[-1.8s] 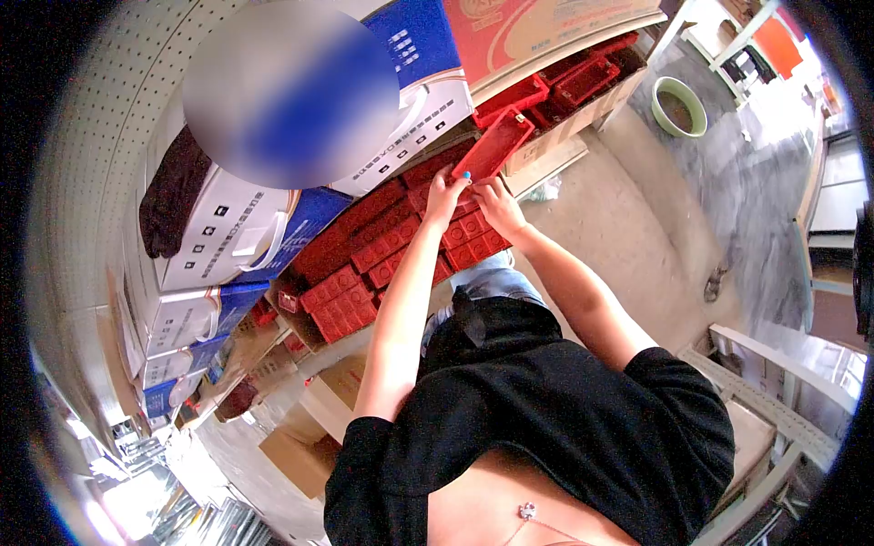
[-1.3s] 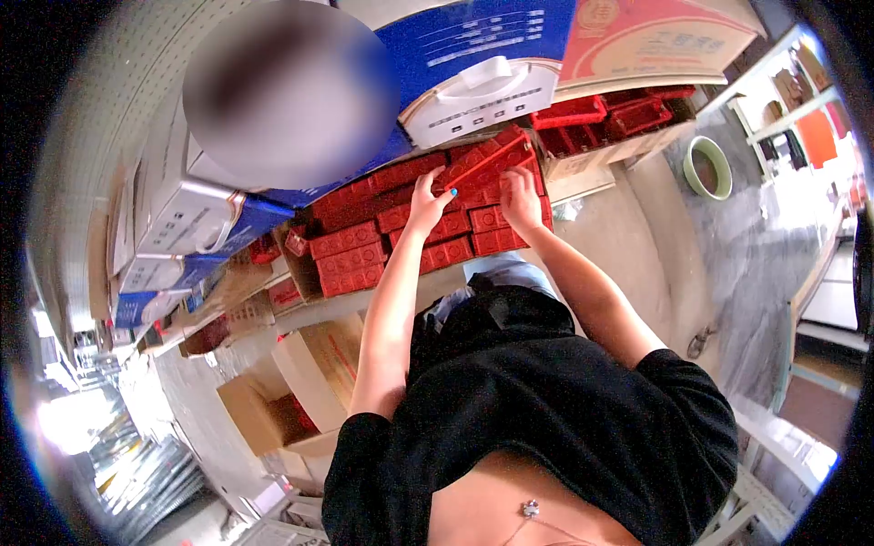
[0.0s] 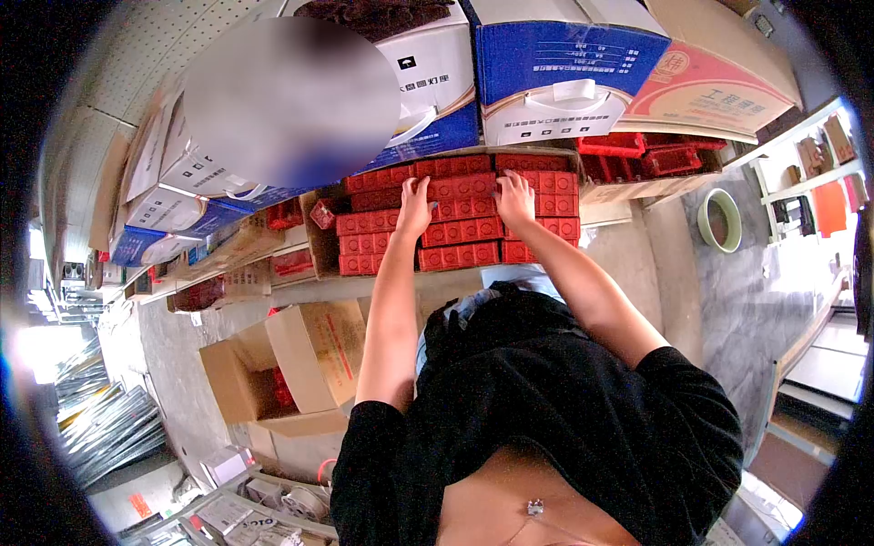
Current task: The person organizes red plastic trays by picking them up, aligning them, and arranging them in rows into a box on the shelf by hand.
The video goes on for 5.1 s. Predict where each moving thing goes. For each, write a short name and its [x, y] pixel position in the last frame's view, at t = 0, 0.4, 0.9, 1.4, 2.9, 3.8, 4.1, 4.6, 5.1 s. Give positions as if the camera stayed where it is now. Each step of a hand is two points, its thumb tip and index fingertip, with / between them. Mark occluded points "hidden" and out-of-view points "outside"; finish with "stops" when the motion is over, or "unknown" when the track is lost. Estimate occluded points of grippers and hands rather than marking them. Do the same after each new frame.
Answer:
bright red plastic tray: [610, 143] [610, 143] [610, 143] [610, 143] [569, 166] [482, 169] [426, 185] [392, 190] [365, 196]
left hand: [433, 202]/[426, 177] [444, 197]/[432, 173] [531, 199]/[535, 174] [593, 199]/[600, 182] [550, 194]/[554, 186] [445, 193]/[439, 167] [410, 214]/[396, 185] [391, 209]/[377, 183] [361, 201]/[357, 184]
right hand: [499, 194]/[498, 180] [503, 202]/[495, 183] [557, 197]/[560, 177] [593, 203]/[607, 186] [576, 175]/[596, 182] [520, 170]/[538, 154] [456, 183]/[459, 155] [436, 197]/[433, 167] [451, 206]/[441, 186]

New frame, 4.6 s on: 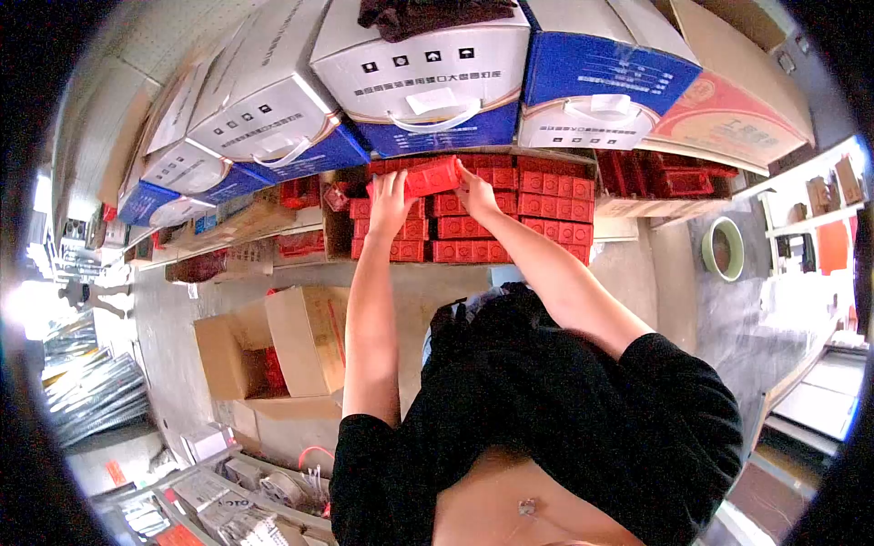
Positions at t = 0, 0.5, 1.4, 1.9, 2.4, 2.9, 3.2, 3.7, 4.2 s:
bright red plastic tray: [417, 179] [387, 182] [393, 171] [393, 171] [393, 171] [393, 171] [393, 171] hidden hidden
cardboard box of stacked red trays: [467, 213] [467, 213] [466, 200] [467, 191] stops
left hand: [414, 198]/[404, 170] [382, 187]/[380, 170] [441, 232]/[459, 204] [443, 214]/[460, 179] [443, 217]/[454, 185] [484, 233]/[486, 200] [545, 237]/[557, 210] [665, 251]/[674, 231] [689, 210]/[691, 204]
right hand: [459, 191]/[459, 162] [473, 202]/[465, 181] [504, 230]/[483, 203] [530, 221]/[523, 189] [535, 235]/[539, 201] [546, 243]/[553, 209] [572, 244]/[583, 209] [682, 273]/[694, 247] [702, 247]/[704, 236]

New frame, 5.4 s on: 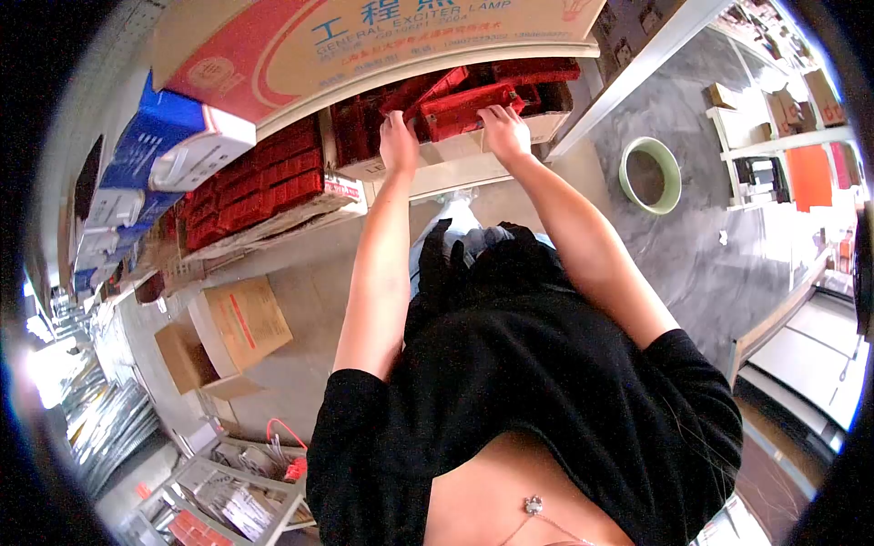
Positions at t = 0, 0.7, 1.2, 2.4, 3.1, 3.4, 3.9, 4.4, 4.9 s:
cardboard box of stacked red trays: [259, 194] [259, 194] [259, 194] [249, 203] [248, 207] [253, 206] [259, 221] [259, 227] [254, 230]
red plastic tray with round marks: [464, 102] [364, 223] [258, 275] [187, 239] [189, 232] [191, 221] [198, 211] [207, 198] [210, 197]
red plastic tray with round marks: [470, 120] [400, 225] [287, 279] [205, 239] [207, 238] [209, 229] [216, 218] [222, 215] [223, 215]
left hand: [411, 122]/[402, 116] [373, 256]/[356, 253] [276, 305]/[266, 304] [199, 265]/[194, 265] [199, 260]/[193, 258] [200, 249]/[194, 247] [202, 237]/[196, 234] [206, 223]/[201, 220] [204, 225]/[197, 224]
right hand: [487, 123]/[482, 114] [419, 230]/[408, 230] [302, 285]/[286, 284] [255, 237]/[256, 229] [262, 253]/[267, 251] [274, 264]/[278, 262] [281, 265]/[285, 264] [279, 272]/[281, 272] [244, 211]/[252, 189]

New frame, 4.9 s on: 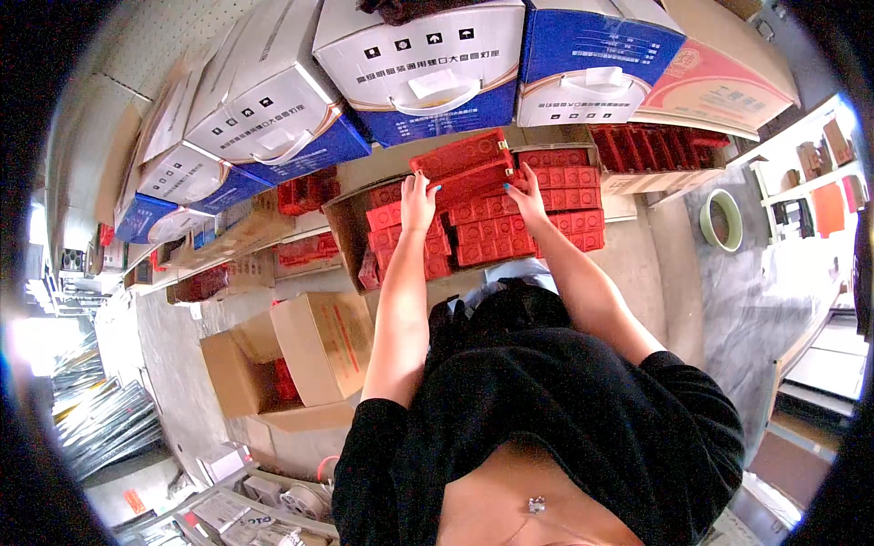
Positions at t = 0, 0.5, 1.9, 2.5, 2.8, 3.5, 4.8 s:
red plastic tray with round marks: [457, 156] [466, 151] [392, 193] [382, 198] [386, 196] [375, 200] [377, 173]
red plastic tray with round marks: [472, 183] [476, 181] [466, 187] [483, 167] [473, 172] [465, 174] [475, 164]
left hand: [435, 188]/[425, 182] [436, 174]/[424, 179] [370, 198]/[365, 184] [360, 209]/[354, 192] [373, 215]/[361, 188] [423, 202]/[419, 183] [452, 186]/[441, 158]
right hand: [507, 185]/[518, 166] [509, 177]/[520, 170] [516, 186]/[499, 165] [534, 178]/[530, 149] [524, 177]/[517, 150] [508, 182]/[503, 151] [515, 160]/[523, 155]

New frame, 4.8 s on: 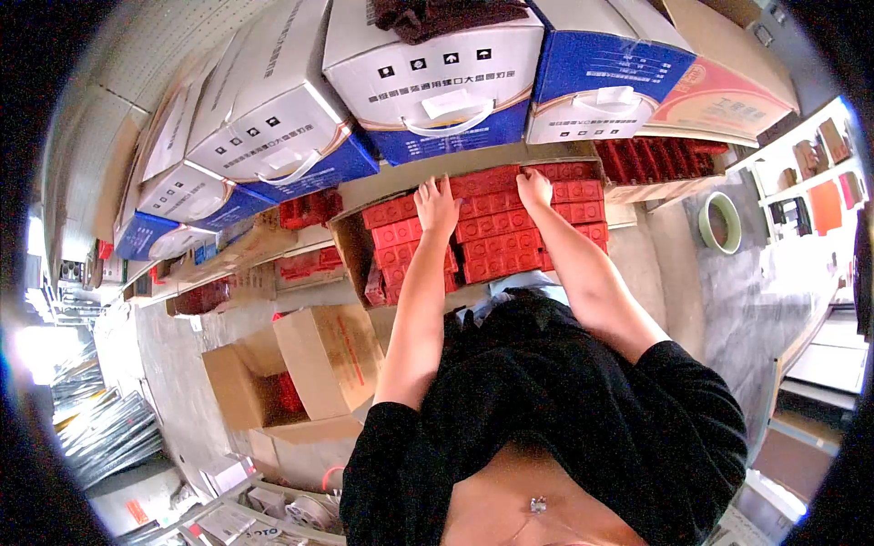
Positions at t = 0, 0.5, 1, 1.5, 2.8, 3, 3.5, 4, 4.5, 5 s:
cardboard box of stacked red trays: [475, 229] [475, 229] [473, 223] [472, 219] [464, 191] [468, 190] [475, 188] stops
red plastic tray with round marks: [486, 183] [489, 180] [478, 157] stops
left hand: [458, 201]/[447, 174] [481, 203]/[485, 179] [484, 267]/[483, 229] [456, 276]/[474, 244] [421, 222]/[419, 194] [427, 222]/[428, 190] [473, 232]/[473, 199] [569, 258]/[579, 228] [672, 283]/[685, 257] [708, 232]/[714, 209]
right hand: [520, 174]/[528, 169] [516, 173]/[521, 163] [505, 241]/[493, 219] [518, 246]/[493, 221] [508, 213]/[496, 185] [516, 221]/[503, 189] [532, 236]/[521, 203] [598, 270]/[605, 236] [684, 292]/[701, 267] [712, 258]/[725, 238]

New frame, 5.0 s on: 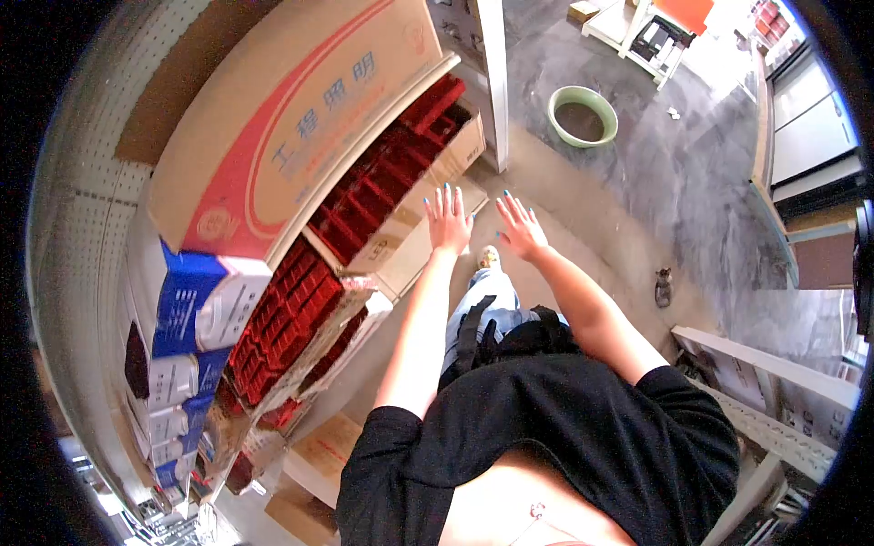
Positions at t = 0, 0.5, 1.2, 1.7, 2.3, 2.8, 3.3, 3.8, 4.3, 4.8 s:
cardboard box of stacked red trays: [284, 328] [284, 328] [284, 328] [284, 328] [284, 328] [283, 337] [279, 351] [283, 349] [270, 369] [270, 369]
red plastic tray with metal tabs: [433, 104] [441, 103] [432, 185] [370, 299] [333, 323] [329, 320] [321, 336] [317, 336] [299, 313] [316, 319]
left hand: [471, 215]/[456, 188] [453, 120]/[438, 122] [436, 220]/[428, 210] [375, 336]/[370, 327] [306, 368]/[296, 360] [316, 342]/[319, 340] [327, 363]/[327, 361] [334, 359]/[330, 353] [277, 326]/[284, 324] [308, 329]/[299, 324]
right hand: [500, 235]/[499, 201] [483, 165]/[478, 138] [475, 230]/[458, 199] [412, 320]/[381, 307] [340, 343]/[322, 313] [331, 340]/[315, 312] [325, 358]/[312, 325] [322, 356]/[305, 325] [304, 339]/[290, 304] [321, 341]/[310, 308]

